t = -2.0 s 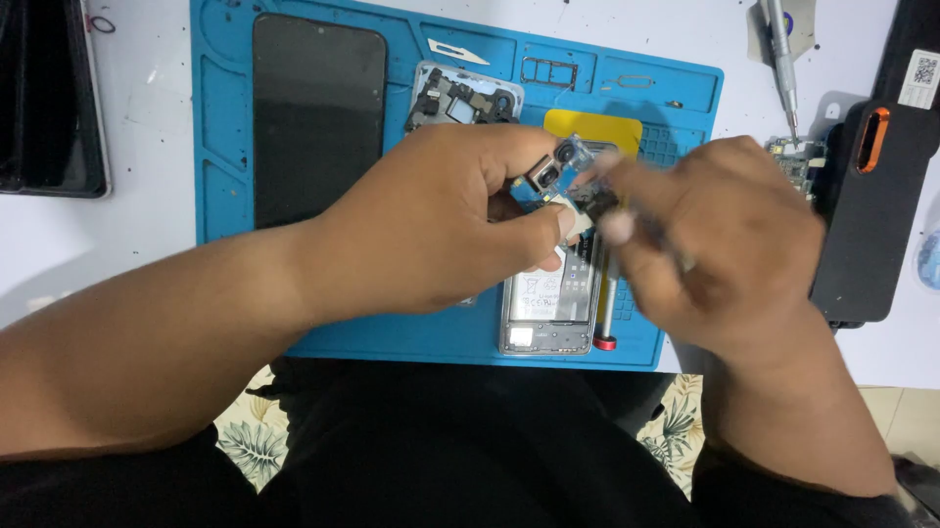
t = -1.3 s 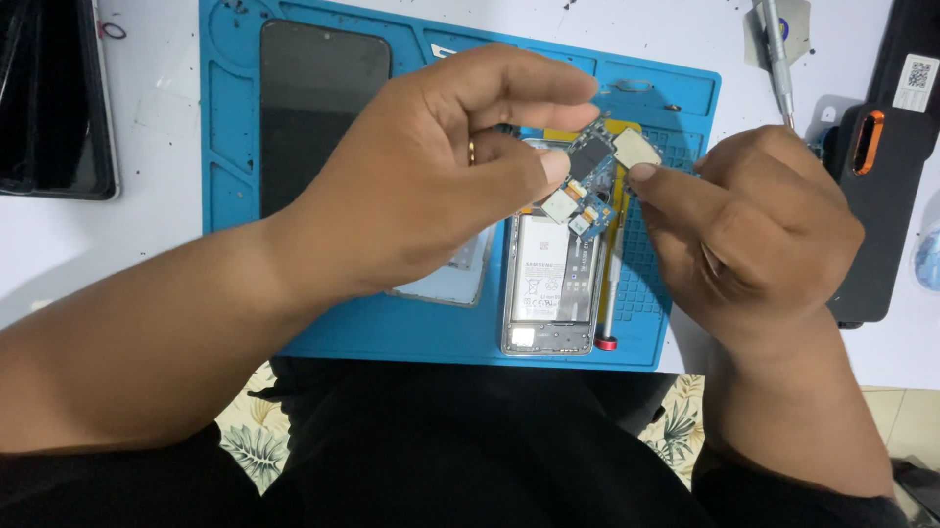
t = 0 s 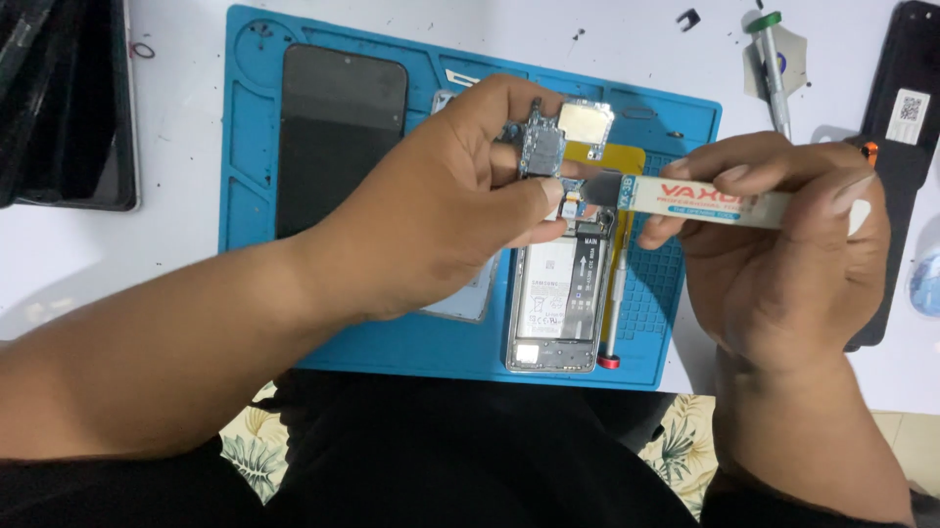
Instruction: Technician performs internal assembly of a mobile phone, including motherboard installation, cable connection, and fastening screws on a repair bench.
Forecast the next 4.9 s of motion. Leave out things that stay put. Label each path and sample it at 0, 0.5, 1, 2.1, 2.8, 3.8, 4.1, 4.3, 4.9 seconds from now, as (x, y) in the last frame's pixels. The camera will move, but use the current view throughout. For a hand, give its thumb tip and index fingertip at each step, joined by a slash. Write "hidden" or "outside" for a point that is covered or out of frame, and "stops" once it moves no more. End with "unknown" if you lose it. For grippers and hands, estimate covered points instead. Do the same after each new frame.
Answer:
flat metal VAXUN pry tool: (723, 202) (705, 207) (701, 209) (705, 189) (701, 192) (698, 217) (693, 219) stops
phone camera module: (567, 207) hidden hidden (555, 220) (550, 212) (548, 213) (545, 211) stops
left hand: (561, 189)/(577, 129) (558, 192)/(561, 125) (565, 193)/(574, 116) (573, 179)/(579, 127) (550, 167)/(582, 90) (551, 165)/(587, 95) (553, 164)/(582, 97) (552, 160)/(583, 98) (544, 158)/(578, 95)
right hand: (835, 185)/(742, 190) (808, 192)/(720, 194) (780, 192)/(720, 194) (772, 153)/(716, 173) (707, 194)/(718, 172) (682, 213)/(705, 195) (672, 213)/(697, 200) (669, 218)/(694, 205) (672, 218)/(704, 206)

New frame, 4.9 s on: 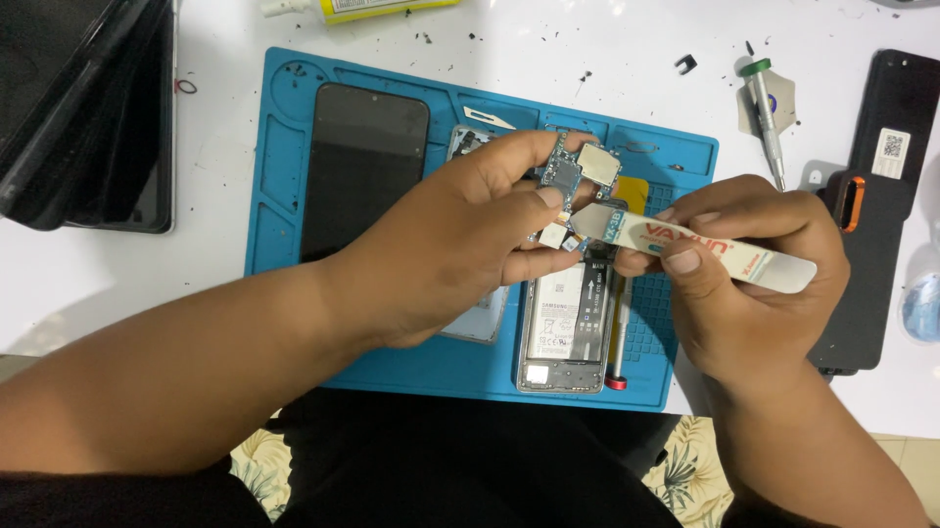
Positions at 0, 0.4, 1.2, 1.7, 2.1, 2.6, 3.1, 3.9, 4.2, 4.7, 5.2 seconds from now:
blue phone motherboard: (579, 176) (579, 176) (584, 177) (586, 184) (584, 184) (569, 174) (564, 167) (524, 111) (527, 120) (528, 113) (511, 76)
flat metal VAXUN pry tool: (692, 246) (692, 248) (692, 248) (690, 232) (688, 230) (685, 230) (663, 230) (657, 226) (662, 227) (713, 208) (720, 210)
phone camera module: (555, 235) (556, 236) (557, 237) (555, 244) (554, 243) (539, 232) (517, 229) (480, 223) stops
left hand: (557, 192)/(586, 135) (563, 193)/(587, 131) (571, 195)/(598, 136) (568, 200)/(596, 151) (562, 199)/(593, 159) (562, 190)/(586, 157) (548, 184)/(579, 155) (503, 121)/(538, 103) (503, 130)/(537, 103) (516, 129)/(538, 94) (498, 96)/(469, 109)
right hand: (675, 248)/(703, 237) (680, 245)/(700, 234) (676, 248)/(707, 243) (681, 238)/(697, 221) (681, 233)/(697, 219) (678, 232)/(693, 216) (657, 233)/(671, 217) (660, 238)/(663, 212) (664, 238)/(665, 209) (737, 198)/(715, 186) (743, 195)/(720, 198)

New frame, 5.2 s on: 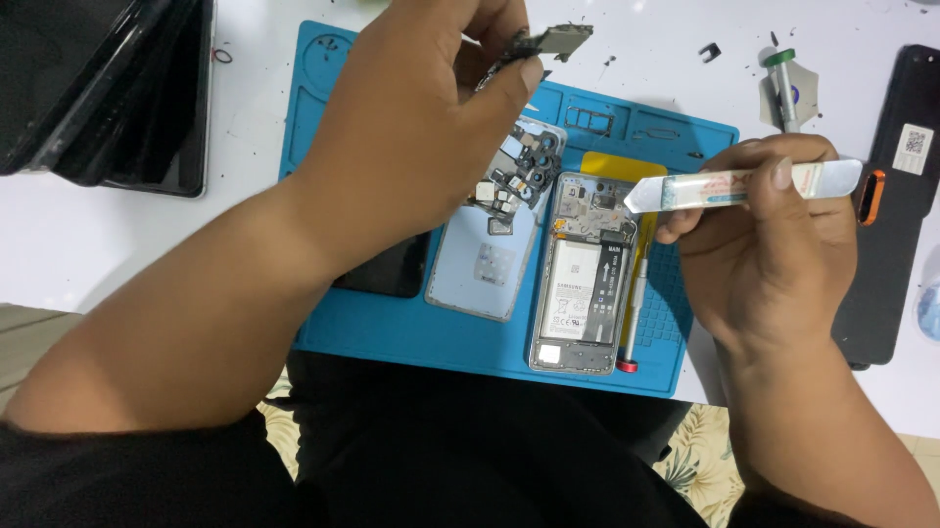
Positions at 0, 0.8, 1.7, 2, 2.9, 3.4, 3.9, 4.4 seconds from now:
blue phone motherboard: (540, 47) hidden (510, 153) stops
flat metal VAXUN pry tool: (742, 186) (739, 197) (759, 167) (800, 165) (765, 194) (784, 243) (738, 237) (731, 241)
left hand: (529, 64)/(500, 75) (494, 140)/(488, 167) (547, 342)/(526, 310) (532, 369)/(525, 324) (552, 342)/(609, 282) (557, 330)/(601, 275) (560, 293)/(601, 271) (558, 305)/(602, 272)
right hand: (766, 170)/(742, 176) (758, 179)/(731, 175) (722, 162)/(665, 179) (771, 155)/(705, 194) (757, 173)/(719, 193) (730, 256)/(792, 216) (696, 252)/(756, 221) (688, 250)/(748, 221)

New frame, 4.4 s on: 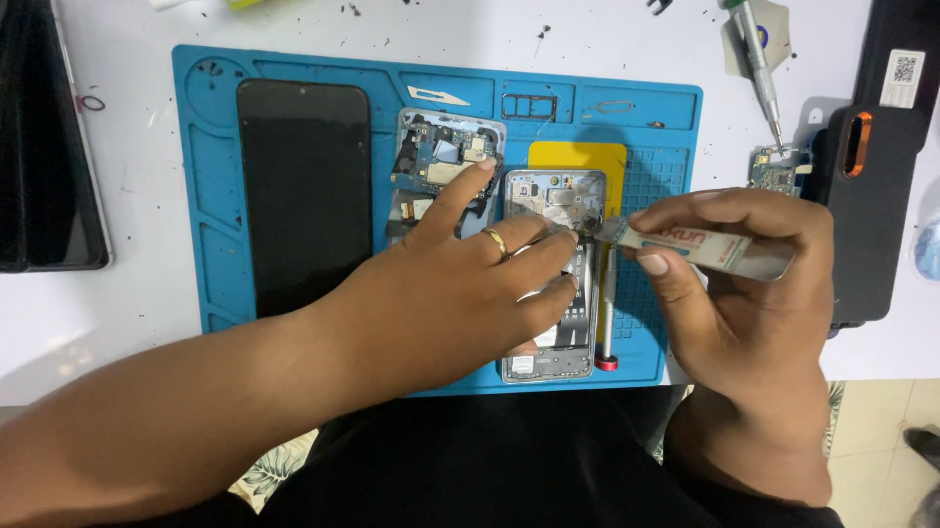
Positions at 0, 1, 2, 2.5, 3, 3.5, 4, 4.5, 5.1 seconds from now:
flat metal VAXUN pry tool: (693, 246) (668, 252) (670, 252) (671, 252) (669, 263) (668, 273) stops
left hand: (524, 318)/(566, 278) (523, 325)/(561, 281) (519, 341)/(560, 280) (522, 339)/(579, 280) (526, 337)/(573, 285) (528, 343)/(564, 278) (528, 336)/(565, 282) stops
right hand: (651, 252)/(713, 216) (616, 256)/(655, 209) (692, 222)/(726, 159) (642, 262)/(676, 207) (636, 256)/(661, 184) (451, 89)/(443, 67) (435, 82)/(471, 110) (499, 96)/(521, 130) (448, 70)/(449, 86)

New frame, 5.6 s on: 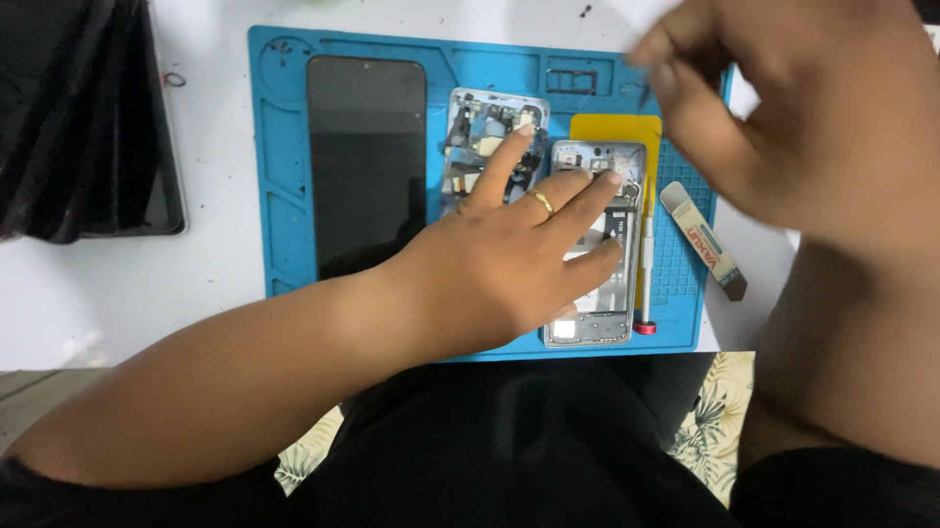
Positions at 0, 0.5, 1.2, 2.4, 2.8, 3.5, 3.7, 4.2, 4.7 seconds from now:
small scalpel blade: hidden (662, 214) (647, 210) (652, 215) (670, 255) (693, 270) (686, 254) (649, 283) (620, 284)
left hand: (571, 279)/(603, 247) (564, 264)/(604, 249) (560, 265)/(600, 253) (562, 260)/(595, 252) (556, 284)/(562, 273) (536, 286)/(521, 297) (531, 281)/(512, 300) (532, 278)/(510, 298) (544, 245)/(535, 247)

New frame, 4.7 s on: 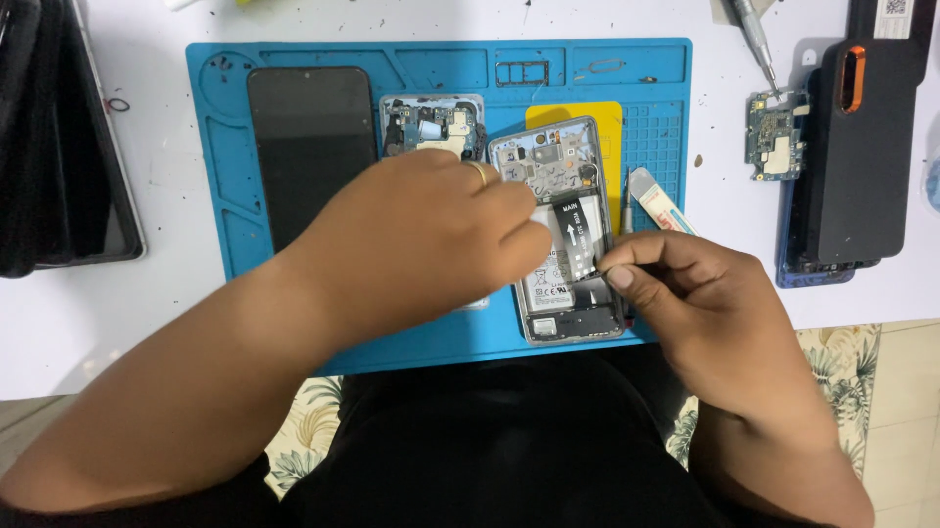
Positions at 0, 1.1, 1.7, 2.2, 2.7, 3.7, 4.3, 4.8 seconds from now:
open phone frame with battery: (555, 232) (596, 240) (612, 22) (600, 111) (574, 172) (555, 143) (471, 61) (467, 66)
small scalpel blade: (590, 274) (650, 258) (729, 138) (602, 162) (596, 209) (589, 152) (577, 170) (545, 173)
left hand: (505, 240)/(492, 244) (514, 178)/(551, 112) (508, 137)/(492, 31) (551, 219)/(563, 146) (537, 230)/(569, 119) (532, 170)/(555, 145) (464, 64)/(516, 52) (463, 70)/(509, 43)
right hand: (614, 273)/(604, 267) (686, 240)/(657, 240) (765, 103)/(754, 103) (660, 149)/(648, 161) (664, 194)/(645, 211) (665, 153)/(653, 165) (597, 174)/(619, 162) (565, 176)/(594, 166)

